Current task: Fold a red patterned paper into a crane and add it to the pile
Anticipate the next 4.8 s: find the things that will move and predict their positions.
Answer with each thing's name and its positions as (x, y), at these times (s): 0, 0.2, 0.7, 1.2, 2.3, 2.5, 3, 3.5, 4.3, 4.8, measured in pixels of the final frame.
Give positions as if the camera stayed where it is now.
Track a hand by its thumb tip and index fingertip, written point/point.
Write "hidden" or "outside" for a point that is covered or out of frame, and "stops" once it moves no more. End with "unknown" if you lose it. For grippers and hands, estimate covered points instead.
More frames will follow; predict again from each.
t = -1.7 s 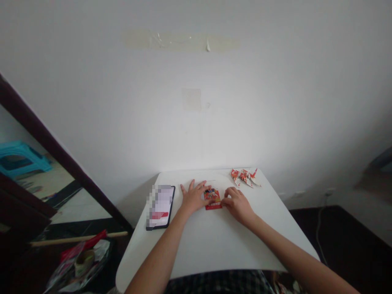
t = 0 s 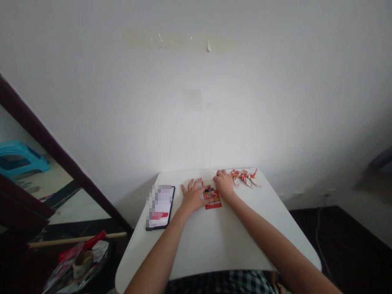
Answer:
left hand: (212, 199)/(209, 187) (210, 200)/(207, 183) (200, 190)/(199, 182) (210, 202)/(210, 189) (209, 200)/(211, 189) (210, 201)/(211, 190) (210, 203)/(210, 190) (212, 201)/(211, 191) stops
right hand: (216, 180)/(214, 181) (216, 181)/(212, 179) (221, 197)/(219, 196) (220, 201)/(219, 194) (224, 196)/(223, 196) (224, 194)/(223, 195) (221, 192)/(222, 193) stops

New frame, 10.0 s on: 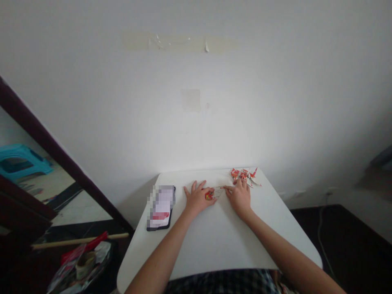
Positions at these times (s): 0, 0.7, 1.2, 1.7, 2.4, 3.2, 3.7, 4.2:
right hand: (227, 189)/(225, 187) (228, 187)/(227, 186) (228, 186)/(228, 187) (226, 188)/(228, 188) (222, 198)/(226, 187) (226, 192)/(226, 188) (222, 200)/(220, 201) (226, 188)/(225, 187)

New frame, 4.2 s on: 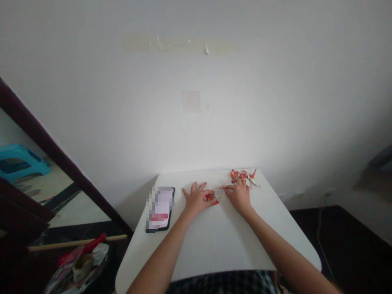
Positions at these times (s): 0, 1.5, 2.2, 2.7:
right hand: (226, 189)/(224, 188) (226, 190)/(227, 186) (220, 203)/(223, 192) (224, 196)/(224, 193)

